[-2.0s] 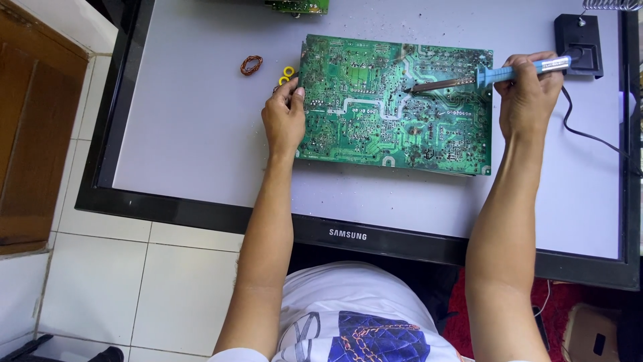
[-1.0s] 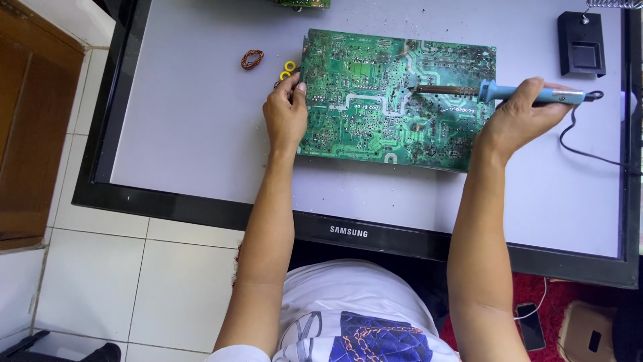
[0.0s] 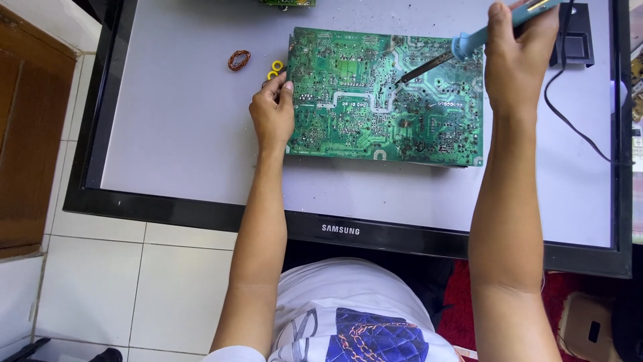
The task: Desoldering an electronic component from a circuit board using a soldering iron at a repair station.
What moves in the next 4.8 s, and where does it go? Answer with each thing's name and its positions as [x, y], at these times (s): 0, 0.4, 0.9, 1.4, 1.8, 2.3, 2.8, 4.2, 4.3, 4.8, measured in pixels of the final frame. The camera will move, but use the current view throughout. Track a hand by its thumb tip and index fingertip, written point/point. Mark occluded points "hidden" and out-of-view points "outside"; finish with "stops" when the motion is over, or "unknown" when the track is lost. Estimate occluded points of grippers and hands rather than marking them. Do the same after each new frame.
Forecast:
soldering iron with light blue handle: [465, 45] [476, 68] [476, 83] [477, 83] [476, 84] [475, 86] [477, 83] stops
left hand: [288, 84]/[286, 73] [287, 84]/[286, 74] [287, 84]/[285, 74] [287, 84]/[286, 74] [287, 85]/[286, 74] [287, 85]/[286, 74] [288, 85]/[286, 74] [371, 88]/[335, 6] [324, 65]/[305, 71] [285, 74]/[280, 75]
right hand: [501, 5]/[509, 13] [509, 46]/[519, 54] [514, 62]/[512, 82] [518, 64]/[516, 77] [508, 71]/[519, 75] [504, 82]/[516, 75] [526, 62]/[523, 77] [500, 67]/[523, 71] [500, 67]/[524, 71] [519, 65]/[530, 71]

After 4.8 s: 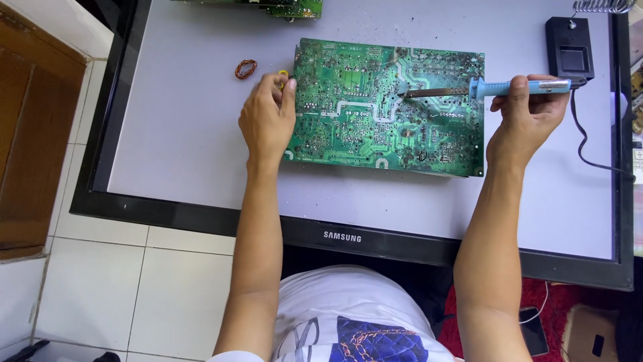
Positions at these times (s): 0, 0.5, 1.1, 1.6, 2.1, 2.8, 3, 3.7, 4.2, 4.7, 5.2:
soldering iron with light blue handle: [479, 89] [474, 89] [447, 63] [478, 78] [481, 90] [477, 88] [476, 90] [479, 91] [478, 90] [470, 83] [422, 42]
left hand: [292, 82]/[286, 83] [292, 95]/[291, 83] [290, 93]/[291, 81] stops
right hand: [522, 77]/[533, 82] [514, 76]/[533, 80] [456, 36]/[489, 33] [518, 59]/[534, 69] [523, 80]/[527, 85] [518, 83]/[525, 86] [514, 87]/[525, 88] [517, 84]/[528, 88] [518, 83]/[528, 87] [505, 68]/[523, 70] [427, 13]/[448, 4]

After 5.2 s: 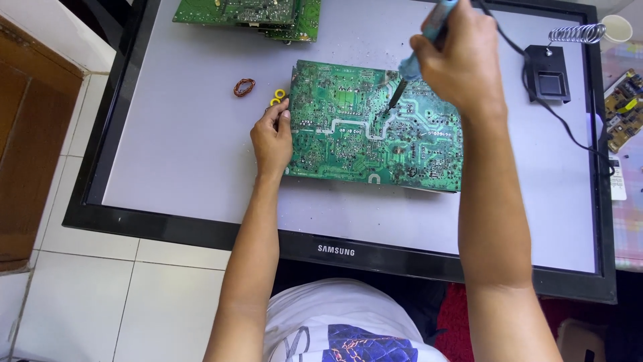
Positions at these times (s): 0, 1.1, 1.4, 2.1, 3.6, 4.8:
soldering iron with light blue handle: [412, 66] [464, 113] [459, 112] [455, 107] [446, 112] [444, 108]
right hand: [416, 41]/[435, 34] [499, 106]/[509, 109] [494, 105]/[505, 108] [494, 90]/[515, 90] [481, 94]/[488, 111] [480, 92]/[493, 102]

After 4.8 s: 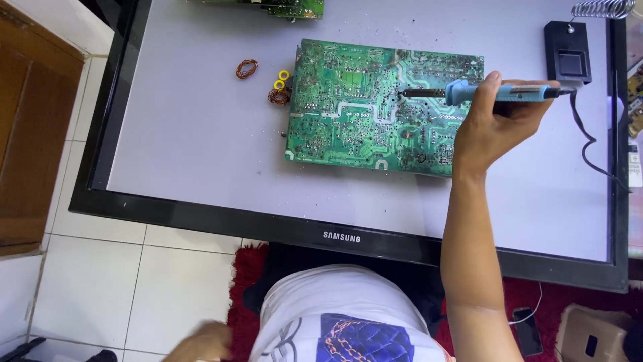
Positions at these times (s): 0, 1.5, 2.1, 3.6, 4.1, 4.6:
soldering iron with light blue handle: [459, 94] [472, 102] [474, 98] [457, 96] [461, 98] [463, 98]
right hand: [500, 76]/[513, 87] [512, 93]/[519, 98] [513, 88]/[523, 94] [487, 81]/[500, 88] [497, 85]/[503, 95] [497, 86]/[504, 92]

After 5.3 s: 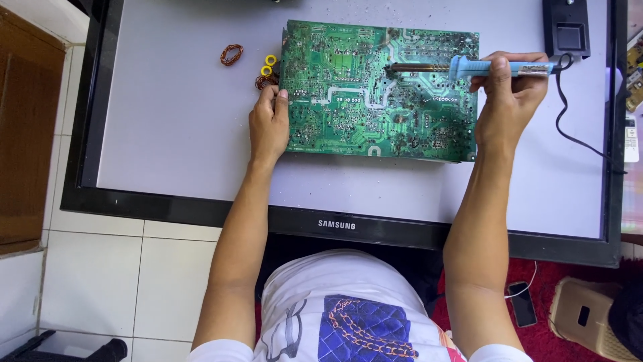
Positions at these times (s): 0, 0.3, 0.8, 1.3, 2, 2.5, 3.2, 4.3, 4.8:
soldering iron with light blue handle: [461, 67] [461, 66] [463, 78] [449, 83] [447, 82] [444, 87] [441, 88] [407, 99] [437, 78]
right hand: [501, 56]/[507, 62] [503, 54]/[508, 62] [501, 57]/[510, 64] [487, 59]/[495, 65] [484, 59]/[491, 67] [480, 61]/[488, 68] [472, 63]/[484, 67] [416, 81]/[432, 77] [464, 43]/[476, 54]

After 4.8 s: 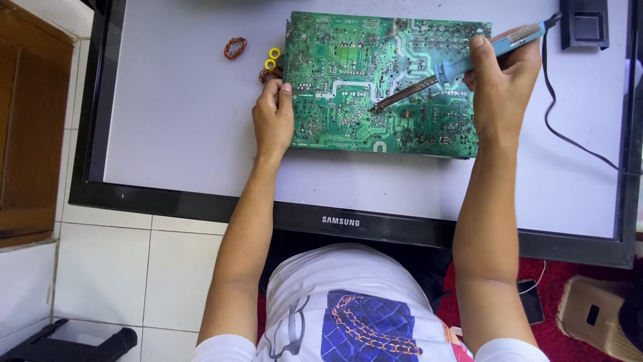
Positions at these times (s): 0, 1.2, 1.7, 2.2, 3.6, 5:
soldering iron with light blue handle: [450, 71] [449, 68] [452, 66] [448, 66] [432, 75] [430, 75]
right hand: [480, 35]/[492, 46] [482, 45]/[486, 51] [485, 43]/[490, 50] [481, 44]/[486, 51] [463, 47]/[468, 54] [460, 48]/[465, 55]

